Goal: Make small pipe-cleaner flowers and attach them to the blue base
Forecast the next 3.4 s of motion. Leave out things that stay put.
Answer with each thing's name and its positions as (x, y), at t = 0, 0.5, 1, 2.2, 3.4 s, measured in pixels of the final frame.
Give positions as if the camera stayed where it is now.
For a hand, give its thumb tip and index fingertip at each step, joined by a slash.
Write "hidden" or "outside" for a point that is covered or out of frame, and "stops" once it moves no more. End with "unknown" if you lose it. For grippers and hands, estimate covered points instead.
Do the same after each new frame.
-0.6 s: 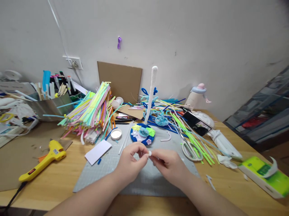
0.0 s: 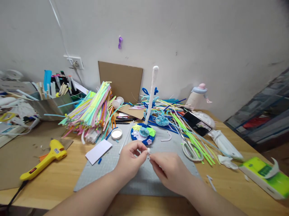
white pipe cleaner: (149, 152) (151, 155) (157, 177) hidden outside
left hand: (147, 151)/(147, 153) (151, 154)/(149, 157) (150, 175)/(153, 180) unknown
right hand: (155, 163)/(154, 169) (152, 156)/(150, 158) (160, 182)/(158, 188) unknown

